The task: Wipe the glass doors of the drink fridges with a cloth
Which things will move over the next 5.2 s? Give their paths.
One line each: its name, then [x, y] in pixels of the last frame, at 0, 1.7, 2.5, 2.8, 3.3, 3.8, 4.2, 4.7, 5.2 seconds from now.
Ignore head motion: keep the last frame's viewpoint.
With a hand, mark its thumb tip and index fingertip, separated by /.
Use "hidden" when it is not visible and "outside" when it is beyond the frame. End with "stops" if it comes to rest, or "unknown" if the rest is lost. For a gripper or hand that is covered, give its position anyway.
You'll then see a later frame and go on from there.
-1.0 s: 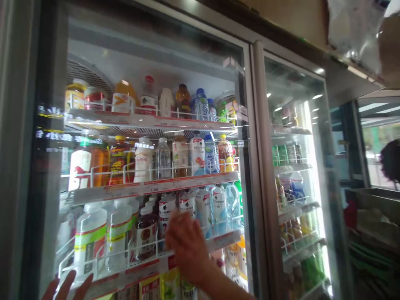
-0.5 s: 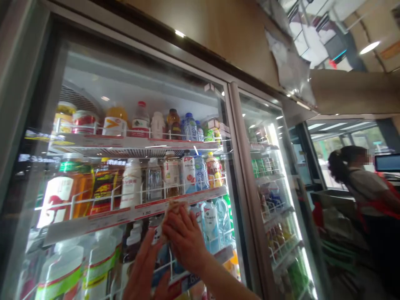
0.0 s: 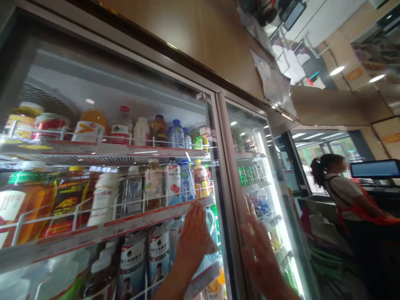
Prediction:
small beige cloth: [205, 233] [5, 110] [185, 139] [214, 176] [189, 211] [54, 179] outside outside outside
left hand: [208, 235]/[209, 216] [74, 121]/[62, 99] [193, 142]/[193, 128] [218, 171]/[222, 161] [186, 204]/[199, 190] [82, 189]/[81, 158] outside outside outside/[127, 281]
right hand: [247, 244]/[243, 226] [202, 207]/[211, 192] [207, 210]/[211, 194] [217, 213]/[218, 198] [216, 207]/[218, 192] [181, 205]/[179, 188] [174, 227]/[170, 209] [160, 282]/[149, 261] [182, 299]/[168, 279]

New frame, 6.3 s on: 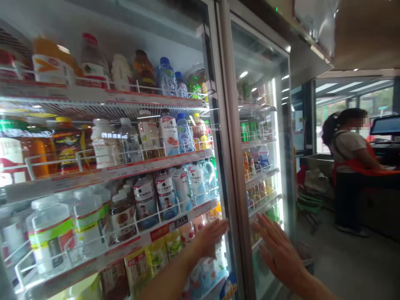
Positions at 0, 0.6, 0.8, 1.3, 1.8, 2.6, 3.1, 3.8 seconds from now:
small beige cloth: hidden [166, 238] [179, 205] [181, 223] [184, 200] [193, 181] [189, 191] outside
right hand: [262, 240]/[254, 220] [205, 241]/[198, 222] [204, 243]/[196, 225] [222, 239]/[215, 220] [213, 230]/[207, 213] [184, 206]/[187, 190] [172, 214]/[171, 195] outside

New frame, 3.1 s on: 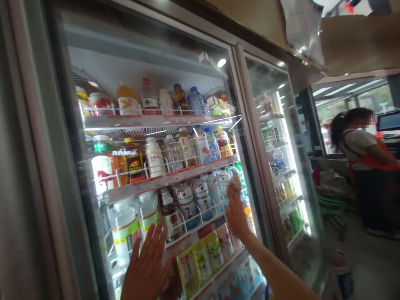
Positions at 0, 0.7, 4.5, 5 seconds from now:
small beige cloth: [234, 187] outside [231, 189] [204, 174]
left hand: [173, 250]/[168, 226] outside [156, 263]/[144, 242] [147, 264]/[138, 244]
right hand: [221, 207]/[220, 190] outside [225, 205]/[219, 198] [200, 189]/[191, 177]

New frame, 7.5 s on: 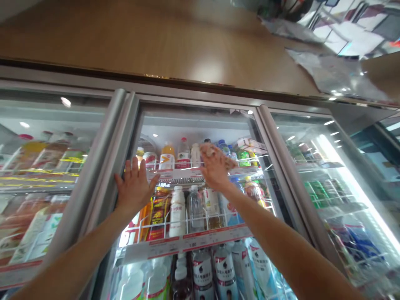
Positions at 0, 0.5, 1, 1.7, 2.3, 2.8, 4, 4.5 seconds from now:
small beige cloth: [216, 156] [206, 170] [213, 201] [217, 178] [234, 161] [165, 187] [235, 189] [193, 224]
left hand: [156, 173]/[142, 161] [157, 187]/[153, 172] [208, 188]/[206, 188] [166, 194]/[159, 180] [154, 224]/[152, 201] [118, 243]/[120, 216] [151, 265]/[145, 234] [148, 281]/[143, 247]
right hand: [204, 167]/[204, 153] [197, 174]/[197, 162] unknown

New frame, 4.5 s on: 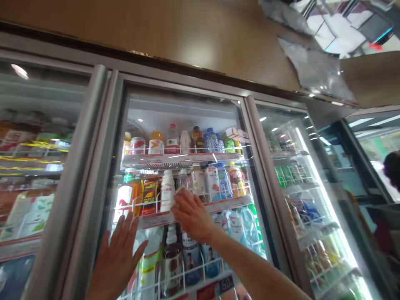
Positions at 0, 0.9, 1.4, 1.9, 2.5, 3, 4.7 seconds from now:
small beige cloth: [182, 200] [226, 211] [181, 185] [162, 233] [220, 257] [260, 217] [263, 241]
left hand: [146, 243]/[139, 218] [135, 299]/[137, 269] outside/[139, 290] outside outside/[140, 275] outside/[139, 281] outside/[131, 299]
right hand: [195, 204]/[188, 193] [219, 221]/[213, 205] [170, 208]/[164, 195] [152, 291]/[140, 275] [224, 254]/[214, 242] [247, 243]/[242, 227] [248, 257]/[246, 242]

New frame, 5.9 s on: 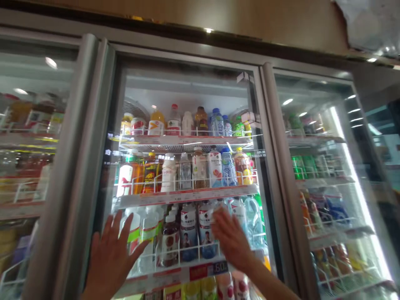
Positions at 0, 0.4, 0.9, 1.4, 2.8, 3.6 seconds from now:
small beige cloth: [221, 217] [229, 186] [204, 163] [204, 164] [180, 129] [228, 125]
left hand: [141, 243]/[128, 218] [140, 240]/[128, 218] [146, 218]/[138, 199] [207, 168]/[201, 154] [182, 137]/[180, 126] [234, 133]/[235, 122]
right hand: [227, 226]/[216, 214] [220, 199]/[212, 186] [204, 174]/[200, 158] [241, 183]/[237, 168] [245, 173]/[250, 159] [281, 178]/[284, 161]

